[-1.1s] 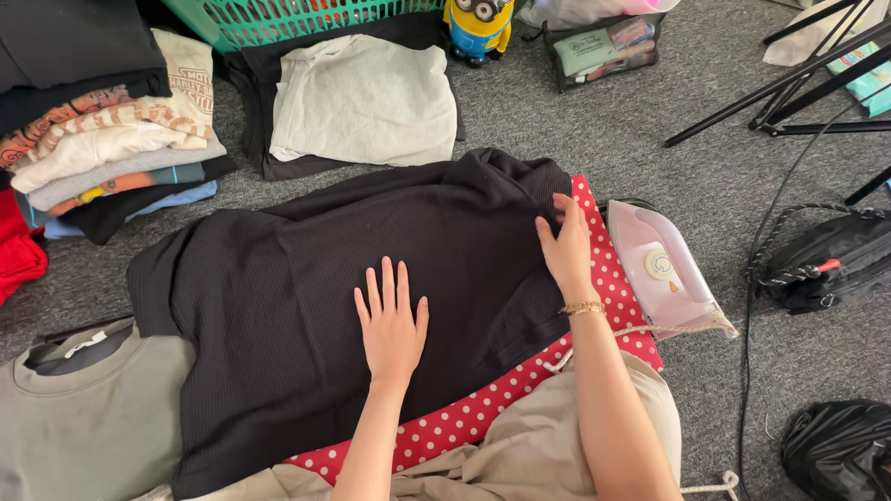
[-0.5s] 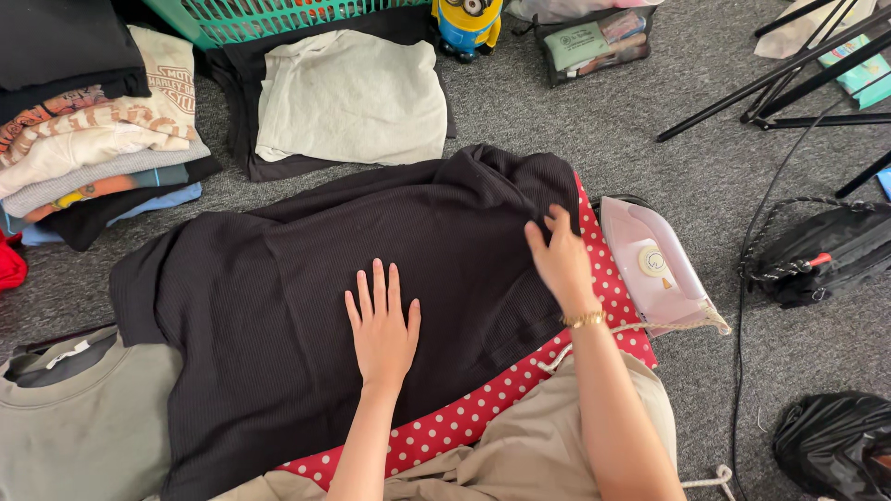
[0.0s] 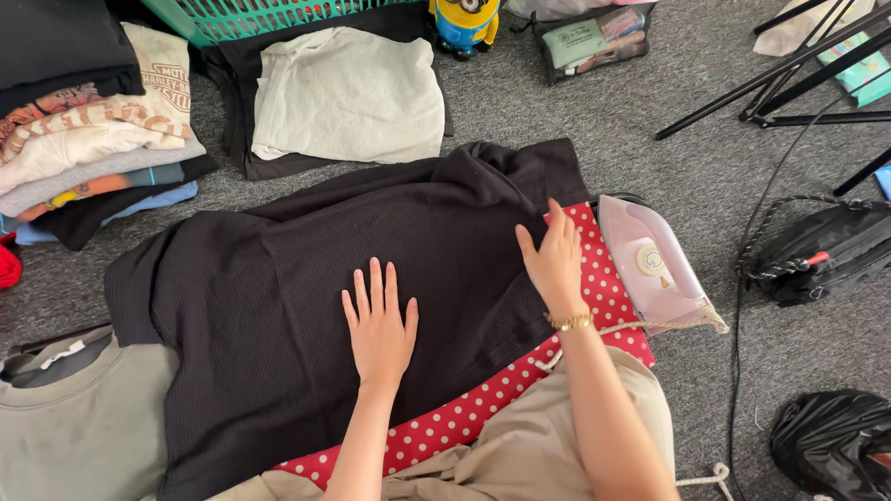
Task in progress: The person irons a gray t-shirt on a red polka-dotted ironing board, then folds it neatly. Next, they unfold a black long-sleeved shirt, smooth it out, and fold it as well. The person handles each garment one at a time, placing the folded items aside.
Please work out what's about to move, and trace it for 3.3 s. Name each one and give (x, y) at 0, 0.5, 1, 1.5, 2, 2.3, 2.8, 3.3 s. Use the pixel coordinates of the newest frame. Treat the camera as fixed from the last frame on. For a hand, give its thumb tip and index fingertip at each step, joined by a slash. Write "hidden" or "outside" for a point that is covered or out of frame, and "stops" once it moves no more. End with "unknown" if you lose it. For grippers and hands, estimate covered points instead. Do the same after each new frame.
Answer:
black ribbed long-sleeved shirt: (348, 296) (349, 298) (363, 306) (370, 281) (369, 280) (364, 288) stops
left hand: (411, 301)/(387, 266) (411, 303)/(387, 268) (294, 317)/(244, 293) (273, 279)/(217, 257) (314, 339)/(260, 315) (290, 365)/(247, 336) (190, 386)/(165, 391) (214, 388)/(171, 362)
right hand: (524, 233)/(556, 207) (543, 247)/(567, 244) (454, 271)/(476, 222) (457, 226)/(485, 186) (452, 290)/(483, 239) (453, 296)/(484, 245) (409, 318)/(438, 265) (411, 317)/(438, 265)

